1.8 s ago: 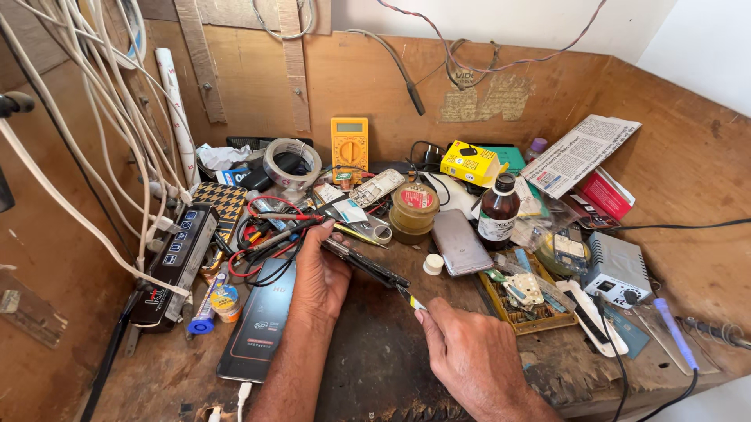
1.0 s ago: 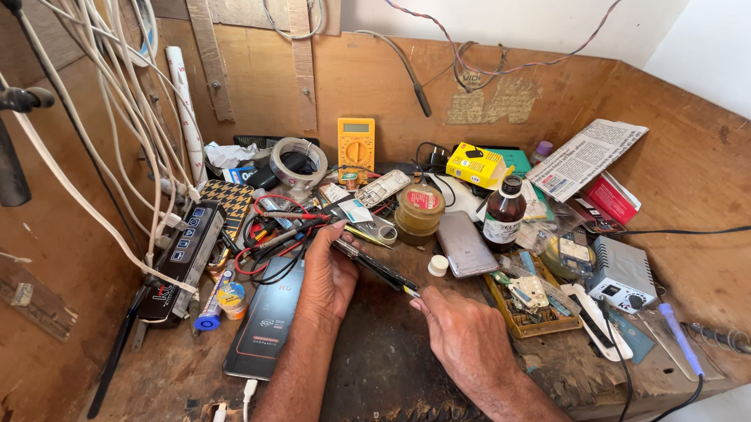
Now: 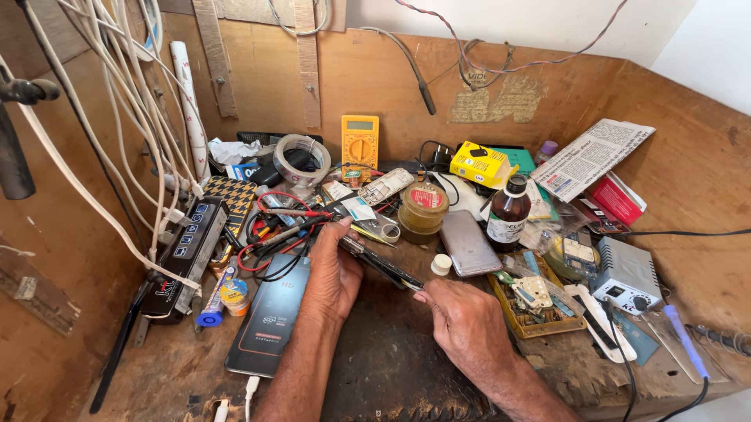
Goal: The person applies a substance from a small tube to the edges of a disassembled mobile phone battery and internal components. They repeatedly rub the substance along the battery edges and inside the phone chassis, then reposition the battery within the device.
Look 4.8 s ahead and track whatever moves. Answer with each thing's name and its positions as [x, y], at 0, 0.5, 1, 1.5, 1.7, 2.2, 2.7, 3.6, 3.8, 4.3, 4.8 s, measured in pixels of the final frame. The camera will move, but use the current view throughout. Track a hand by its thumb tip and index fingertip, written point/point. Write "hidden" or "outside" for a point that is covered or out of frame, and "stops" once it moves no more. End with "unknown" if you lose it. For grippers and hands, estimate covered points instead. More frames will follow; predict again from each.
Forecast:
disassembled phone chassis: [378, 264] [379, 265] [374, 262] [377, 261] [378, 260] [375, 241] [365, 236] [360, 271] [360, 272] stops
black phone battery: hidden hidden hidden hidden hidden [385, 249] [380, 249] [369, 281] stops
small yellow, white and blue tube: [414, 286] [417, 286] [399, 295] [406, 298] [428, 276] [444, 281] [437, 282] [421, 284] stops
left hand: [343, 222]/[340, 230] [342, 215]/[343, 218] [335, 215]/[340, 209] [338, 214]/[344, 211] [338, 213]/[344, 208] [342, 219]/[341, 220] [352, 229]/[341, 219] [306, 213]/[357, 223] [302, 215]/[356, 224] [305, 214]/[358, 226] [309, 217]/[360, 225]
right hand: [422, 299]/[435, 300] [425, 301]/[432, 297] [414, 320]/[413, 313] [413, 306]/[423, 311] [448, 294]/[447, 287] [453, 256]/[476, 256] [373, 269]/[396, 237] [365, 274]/[376, 269] [364, 276]/[374, 274] [367, 274]/[380, 277] [368, 273]/[381, 276]

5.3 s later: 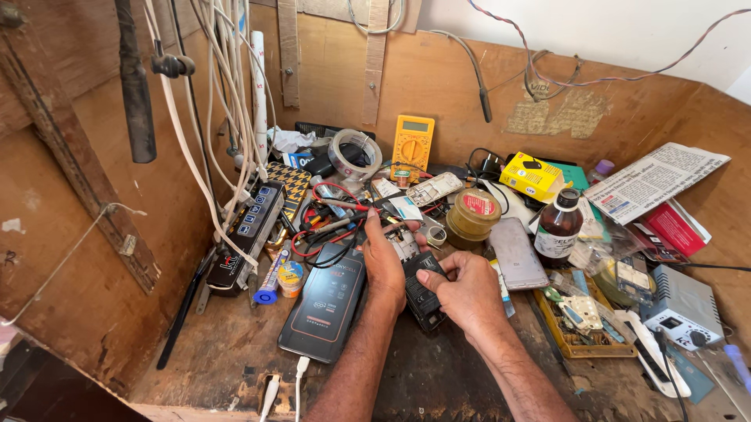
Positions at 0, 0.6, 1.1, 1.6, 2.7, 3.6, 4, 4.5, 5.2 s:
black phone battery: [422, 284] [424, 284] [424, 285] [426, 286] [438, 274] [493, 270] [482, 276] [455, 306] hidden
left hand: [368, 213]/[416, 225] [370, 213]/[418, 227] [370, 213]/[418, 228] [372, 214]/[420, 227] [362, 211]/[408, 222] [363, 210]/[419, 219] [359, 210]/[414, 215] [349, 213]/[408, 212] [351, 212]/[408, 217]
right hand: [419, 275]/[431, 278] [420, 275]/[434, 278] [422, 276]/[434, 279] [424, 276]/[438, 279] [439, 272]/[456, 281] [506, 265]/[512, 271] [497, 267]/[502, 276] [459, 279]/[466, 278] [430, 287]/[436, 276]

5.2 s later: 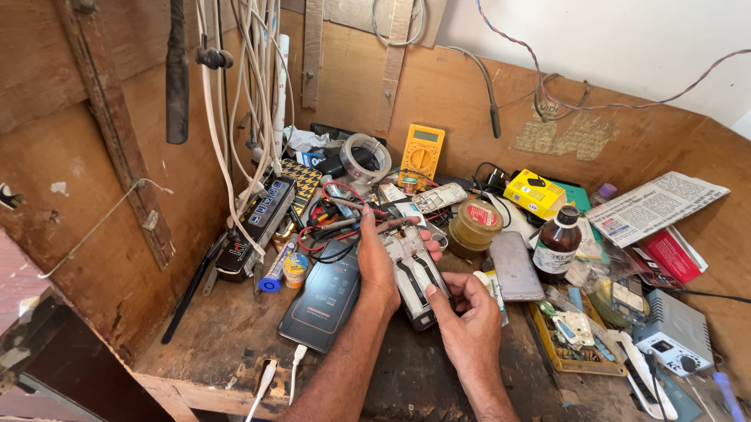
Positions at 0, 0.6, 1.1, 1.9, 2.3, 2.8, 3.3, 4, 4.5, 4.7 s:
disassembled phone chassis: [415, 277] [411, 271] [413, 272] [451, 254] [459, 245] [458, 242] [452, 245] [392, 340] [418, 296] [425, 257]
left hand: [362, 209]/[416, 220] [352, 214]/[408, 214] [353, 215]/[409, 213] [429, 231]/[431, 230] [443, 265]/[441, 227] [447, 267]/[446, 225] [426, 227]/[446, 229] [421, 233]/[428, 232] [427, 228]/[437, 228] [383, 217]/[436, 214]
right hand: [431, 288]/[438, 279] [451, 282]/[443, 282] [453, 283]/[443, 280] [482, 280]/[474, 275] [473, 278]/[475, 269] [466, 277]/[472, 268] [473, 281]/[468, 270] [448, 275]/[442, 278] [479, 282]/[469, 282] [485, 260]/[473, 260]

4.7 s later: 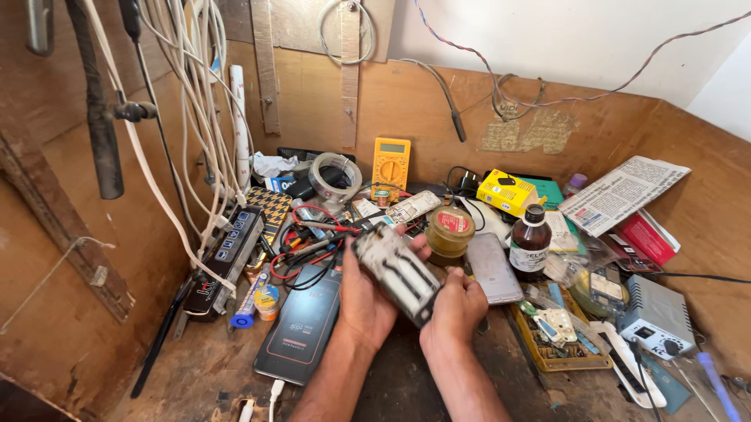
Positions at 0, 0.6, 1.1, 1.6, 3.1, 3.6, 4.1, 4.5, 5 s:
left hand: [347, 239]/[401, 229] [358, 225]/[408, 224] [367, 228]/[410, 233] [371, 228]/[404, 236] [349, 227]/[403, 224] [348, 228]/[401, 225] [359, 229]/[403, 234] [363, 231]/[401, 234] [367, 231]/[393, 241]
right hand: [459, 267]/[448, 268] [422, 245]/[421, 246] [403, 261]/[407, 249] [411, 261]/[412, 257] [421, 259]/[424, 259] [416, 260]/[421, 260] [401, 259]/[404, 245] [387, 267]/[389, 254] [395, 264]/[396, 259]

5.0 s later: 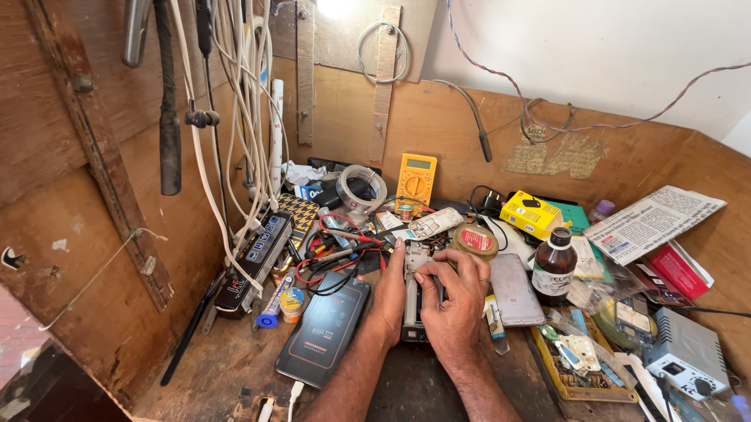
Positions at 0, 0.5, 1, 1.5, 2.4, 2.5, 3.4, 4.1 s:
disassembled phone chassis: [417, 291] [420, 291] [421, 289] [417, 288] [413, 281] [411, 281] [435, 270] [433, 268]
left hand: [395, 243]/[418, 255] [393, 242]/[428, 254] [390, 242]/[431, 254] [386, 246]/[433, 257] [380, 240]/[425, 246] [381, 238]/[423, 245] [415, 258]/[411, 234] [411, 258]/[401, 234]
right hand: [422, 276]/[423, 272] [442, 272]/[446, 266] [453, 274]/[458, 271] [453, 272]/[458, 269] [436, 275]/[442, 272] [426, 277]/[437, 268] [464, 269]/[449, 269] [467, 266]/[448, 268]

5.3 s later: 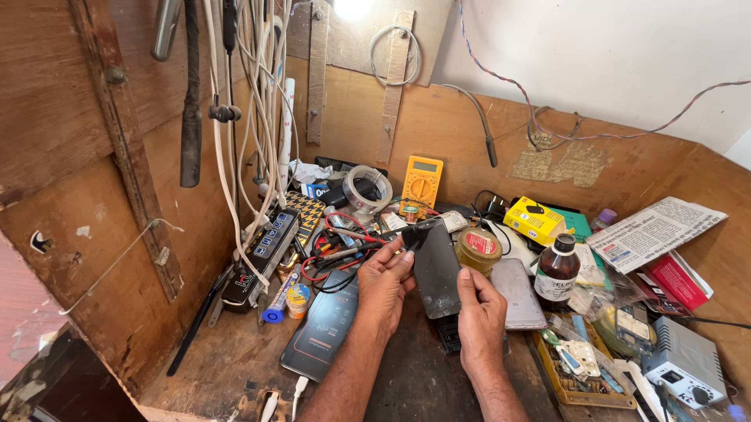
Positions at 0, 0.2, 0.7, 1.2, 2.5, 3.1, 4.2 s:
disassembled phone chassis: [435, 270] [434, 269] [411, 264] [398, 260] [416, 274] [421, 277] [412, 256]
black phone battery: [449, 336] [449, 336] [449, 336] [449, 336] [472, 306] [470, 305] [469, 296]
left hand: [410, 256]/[403, 237] [411, 254]/[403, 235] [426, 248]/[423, 239] [366, 241]/[404, 233] [394, 245]/[411, 252] [413, 260]/[398, 235] [453, 286]/[454, 275]
right hand: [465, 272]/[454, 266] [461, 274]/[456, 266] [443, 278]/[441, 266] [475, 274]/[474, 275] [496, 301]/[485, 297] [494, 299]/[482, 295] [498, 285]/[470, 292]

